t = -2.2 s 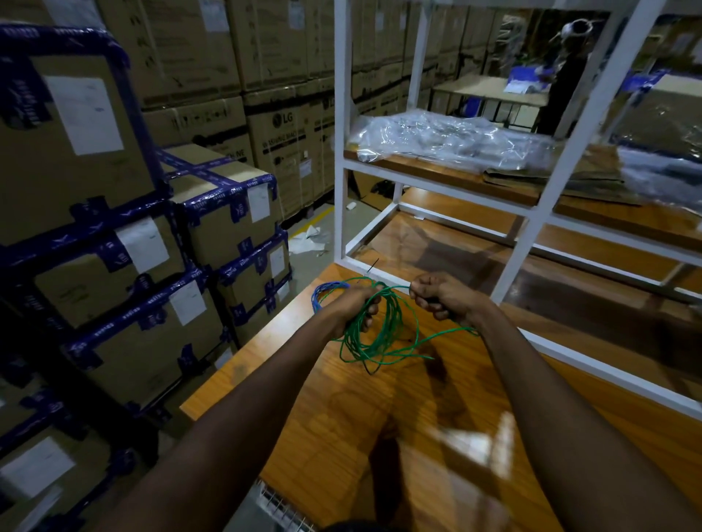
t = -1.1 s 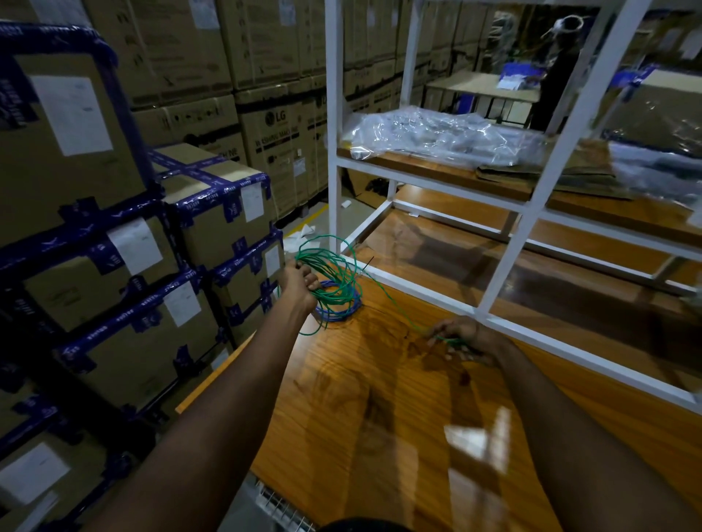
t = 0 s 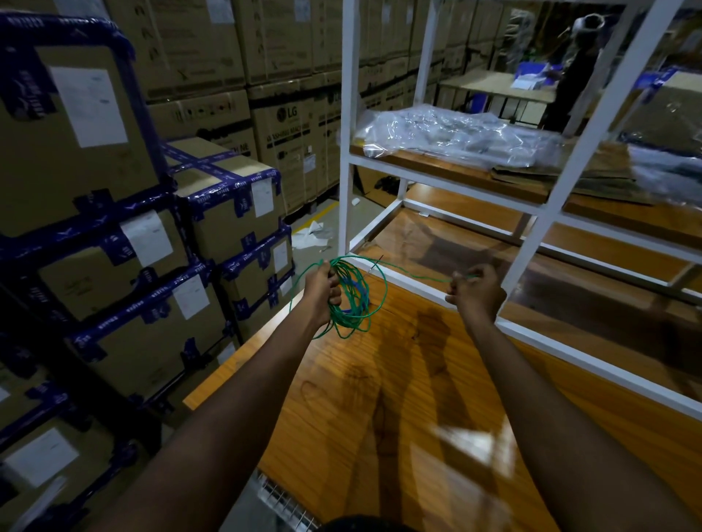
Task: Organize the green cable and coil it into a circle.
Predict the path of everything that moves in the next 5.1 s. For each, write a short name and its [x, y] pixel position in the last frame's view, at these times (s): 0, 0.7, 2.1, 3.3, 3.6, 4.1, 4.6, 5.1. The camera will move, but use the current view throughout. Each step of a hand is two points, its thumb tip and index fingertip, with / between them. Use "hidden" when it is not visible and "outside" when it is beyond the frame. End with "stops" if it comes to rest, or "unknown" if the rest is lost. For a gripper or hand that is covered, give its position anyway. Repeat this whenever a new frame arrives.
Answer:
green cable: [349, 294] [346, 285] [356, 300] [380, 348] [388, 346] [395, 372] [358, 387] [345, 387]
left hand: [327, 264]/[330, 276] [319, 254]/[323, 265] [331, 268]/[347, 280] [375, 306]/[371, 320] [371, 303]/[371, 315] [364, 345]/[375, 353] [339, 353]/[335, 365] [319, 358]/[319, 368]
right hand: [457, 275]/[466, 273] [442, 302]/[431, 301] [377, 307]/[387, 302] [390, 325]/[391, 325] [393, 296]/[398, 308] [383, 333]/[392, 337] [347, 346]/[357, 348] [376, 309]/[376, 310]

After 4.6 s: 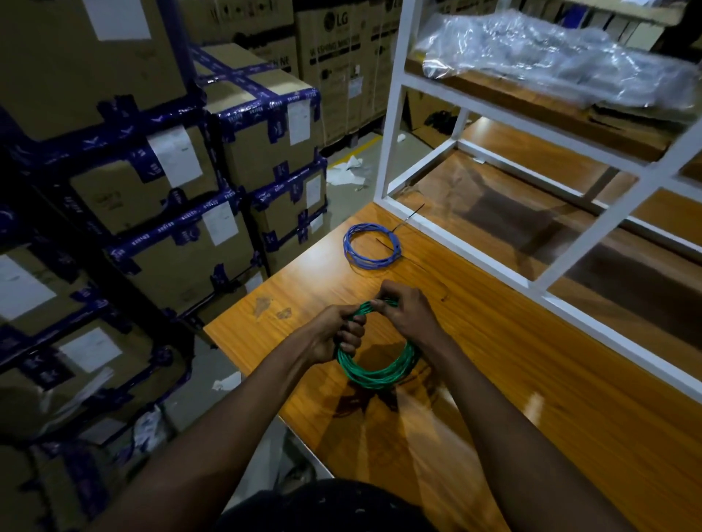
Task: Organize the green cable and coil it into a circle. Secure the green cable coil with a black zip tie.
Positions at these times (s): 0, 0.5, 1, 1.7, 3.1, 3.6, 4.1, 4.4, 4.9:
green cable: [376, 346] [363, 341] [356, 340] [372, 343] [377, 341] [389, 360] [379, 355] [369, 346] [333, 299]
black zip tie: [401, 257] [396, 251] [415, 271] [420, 301] [398, 341] [380, 333] [368, 311] [354, 296] [386, 294]
left hand: [361, 307]/[355, 320] [340, 308]/[338, 318] [331, 309]/[331, 321] [341, 313]/[345, 328] [346, 313]/[353, 329] [365, 321]/[372, 338] [358, 317]/[372, 309] [346, 303]/[356, 297] [359, 296]/[369, 277]
right hand: [371, 302]/[381, 306] [407, 264]/[407, 265] [430, 278]/[429, 277] [438, 325]/[436, 333] [413, 336]/[427, 351] [395, 338]/[389, 348] [388, 339]/[386, 345] [401, 329]/[399, 321] [410, 286]/[409, 280]

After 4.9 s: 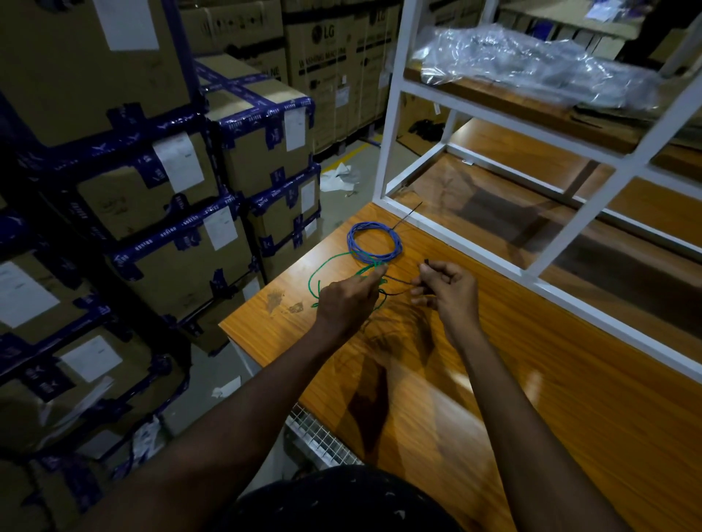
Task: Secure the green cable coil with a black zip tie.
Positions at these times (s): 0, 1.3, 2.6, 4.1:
black zip tie: [397, 281] [391, 276] [384, 282] [351, 273]
right hand: [422, 271]/[419, 266] [411, 272]/[407, 271] [400, 276]/[397, 274] [392, 289]/[394, 285]

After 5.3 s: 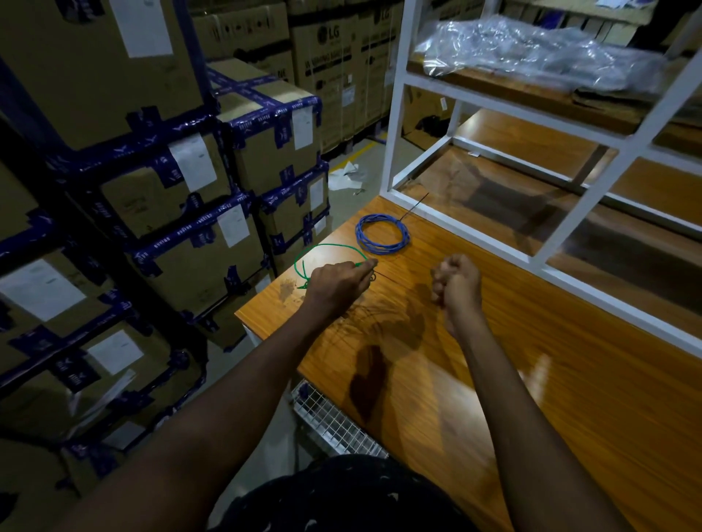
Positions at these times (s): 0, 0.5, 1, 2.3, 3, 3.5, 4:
green cable: [335, 274] [342, 278] [348, 284] [359, 268] [406, 312] [404, 304] [401, 286]
black zip tie: [374, 275] [388, 283] [393, 283] [428, 282] [408, 242] [432, 235] [438, 232]
left hand: [370, 272]/[370, 258] [374, 282]/[367, 268] [377, 281]/[375, 274] [376, 253]/[375, 251] [391, 282]/[389, 273] [379, 330]/[377, 301] [381, 307]/[372, 277]
right hand: [444, 271]/[442, 268] [394, 282]/[398, 299] [392, 282]/[410, 299] [461, 259]/[456, 248] [419, 292]/[427, 288] [420, 318]/[416, 298] [408, 309]/[410, 294]

